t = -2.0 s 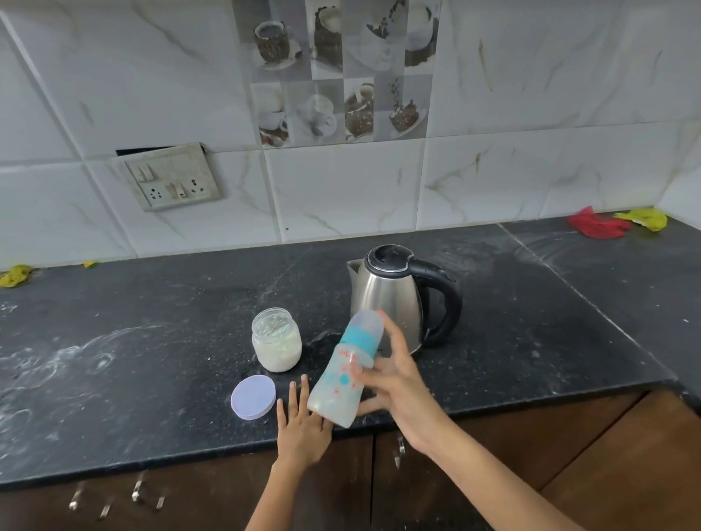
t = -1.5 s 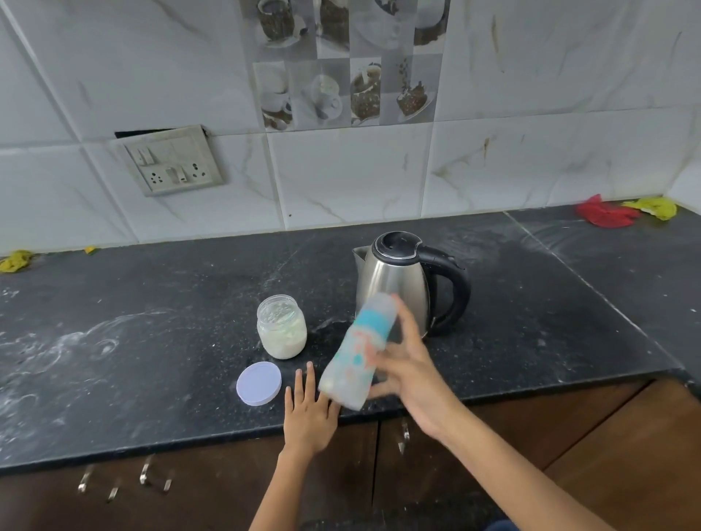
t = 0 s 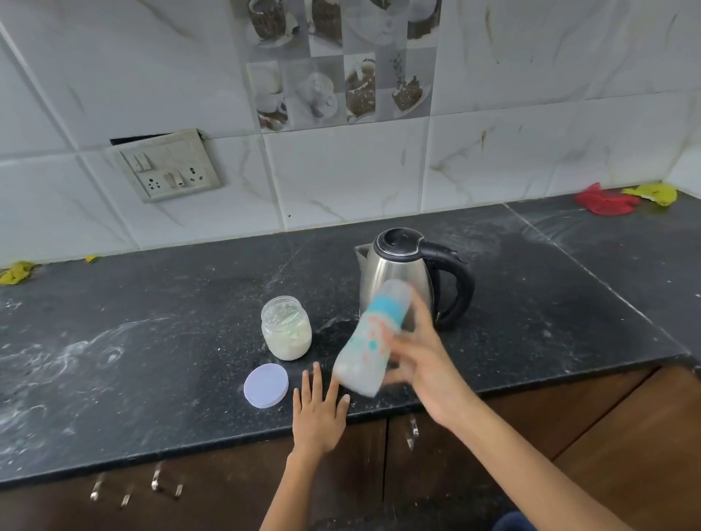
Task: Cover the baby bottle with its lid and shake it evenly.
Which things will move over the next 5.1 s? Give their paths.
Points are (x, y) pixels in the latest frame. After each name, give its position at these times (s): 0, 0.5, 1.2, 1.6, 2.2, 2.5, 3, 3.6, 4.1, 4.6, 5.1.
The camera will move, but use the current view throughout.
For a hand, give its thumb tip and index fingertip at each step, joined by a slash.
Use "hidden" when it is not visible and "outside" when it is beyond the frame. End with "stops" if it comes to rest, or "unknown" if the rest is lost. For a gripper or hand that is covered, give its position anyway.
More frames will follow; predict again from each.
baby bottle with blue collar: (372, 338) (401, 315) (394, 347) (372, 354) (372, 350) (370, 353) (394, 330) (383, 352) (393, 343) (392, 337) (397, 319)
right hand: (375, 342)/(393, 290) (400, 319)/(421, 282) (398, 337)/(384, 324) (377, 349)/(408, 292) (372, 351)/(401, 302) (374, 350)/(398, 299) (394, 331)/(413, 294) (375, 354)/(385, 326) (388, 347)/(393, 325) (390, 340)/(389, 312) (388, 336)/(418, 283)

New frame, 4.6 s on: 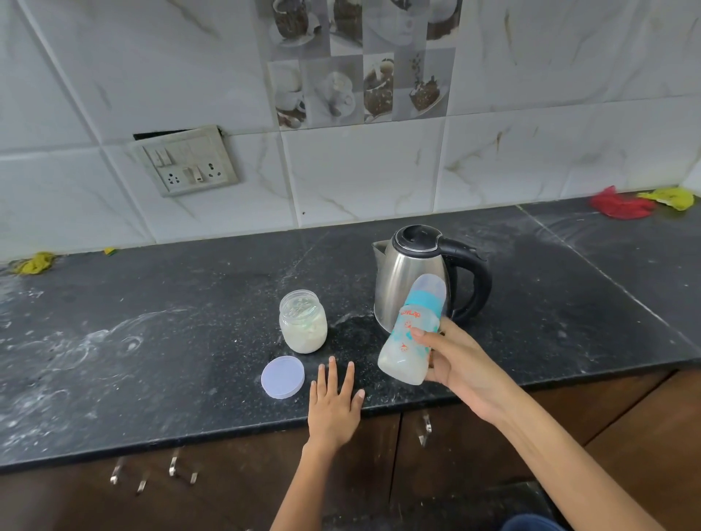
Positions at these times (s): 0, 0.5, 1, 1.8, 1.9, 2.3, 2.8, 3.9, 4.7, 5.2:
baby bottle with blue collar: (413, 330) (418, 313) (405, 334) (414, 317) (396, 342) (409, 323) (402, 331) (402, 336) (408, 342) (416, 326)
right hand: (413, 333)/(409, 306) (411, 328)/(440, 278) (405, 338)/(437, 286) (405, 335)/(428, 284) (395, 351)/(413, 291) (406, 330)/(431, 286) (401, 343)/(419, 295) (409, 342)/(395, 300) (409, 332)/(395, 322) (408, 328)/(445, 284)

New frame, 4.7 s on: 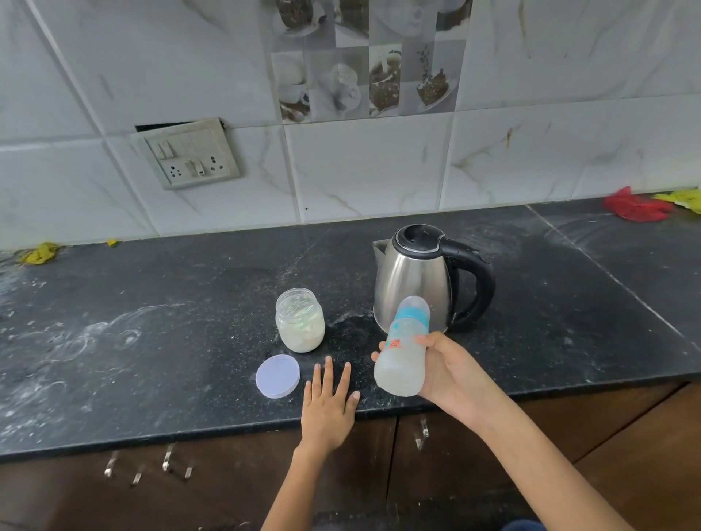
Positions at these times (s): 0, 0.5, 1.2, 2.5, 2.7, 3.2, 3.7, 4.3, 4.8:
baby bottle with blue collar: (404, 347) (412, 330) (424, 312) (426, 322) (394, 350) (404, 327) (401, 327) (388, 344) (417, 340)
right hand: (405, 337)/(391, 326) (403, 333)/(444, 287) (415, 318)/(448, 282) (420, 334)/(445, 292) (408, 347)/(430, 296) (410, 333)/(432, 288) (410, 322)/(436, 284) (399, 341)/(411, 296) (428, 335)/(400, 317)

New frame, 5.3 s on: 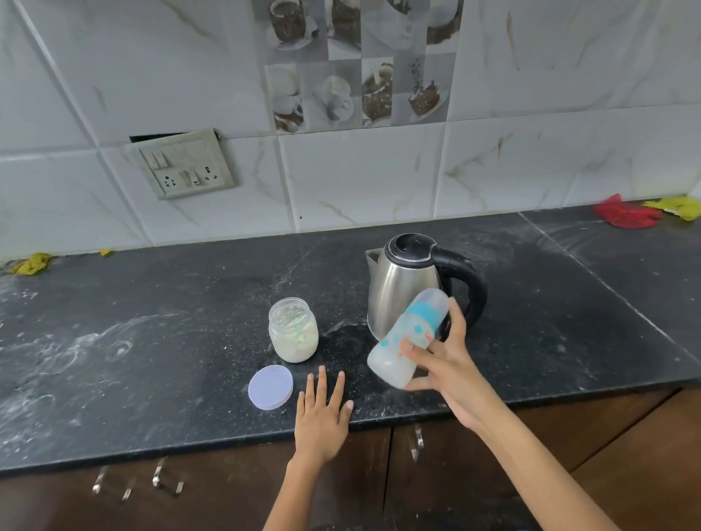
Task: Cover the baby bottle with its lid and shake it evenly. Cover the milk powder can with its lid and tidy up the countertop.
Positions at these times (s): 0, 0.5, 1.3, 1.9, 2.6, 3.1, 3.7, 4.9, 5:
baby bottle with blue collar: (409, 338) (371, 363) (375, 360) stops
round lavender jar lid: (271, 386) (271, 386) (271, 386) (272, 385) (299, 304) (282, 316) stops
left hand: (352, 399)/(338, 367) (349, 398)/(338, 368) (353, 397)/(339, 366) (297, 394)/(257, 367) (304, 335)/(265, 306) (298, 336)/(276, 313) (297, 332)/(275, 310) (302, 333)/(269, 304) (298, 326)/(273, 304)
right hand: (399, 350)/(435, 299) (368, 373)/(398, 306) (372, 381)/(393, 322) (323, 399)/(328, 376) (284, 318)/(299, 285) (285, 334)/(273, 303) (271, 323)/(291, 306) (331, 325)/(337, 303) (357, 347)/(355, 318)

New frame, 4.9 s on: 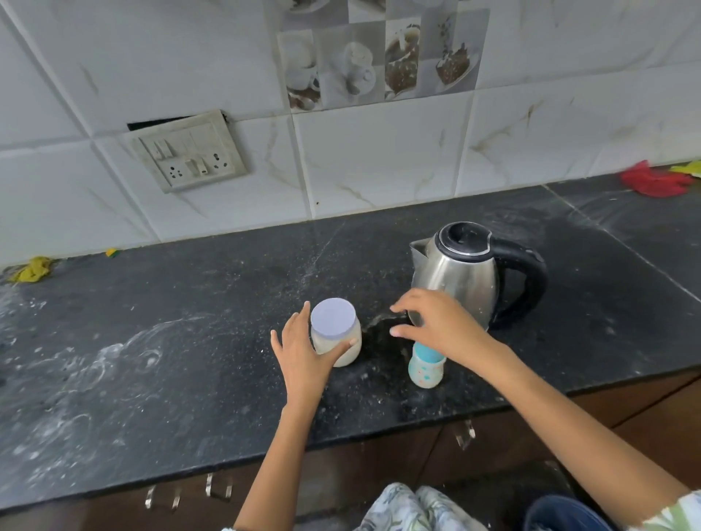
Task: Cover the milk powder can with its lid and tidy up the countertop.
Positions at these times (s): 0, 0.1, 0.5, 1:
baby bottle with blue collar: (427, 361) (428, 356) (402, 333) (392, 320)
left hand: (354, 336)/(312, 306) (351, 330)/(316, 306) (348, 325)/(327, 315) (347, 327)/(326, 316)
right hand: (390, 329)/(390, 304) (419, 350)/(410, 318) (408, 328)/(389, 297) (402, 312)/(382, 278)

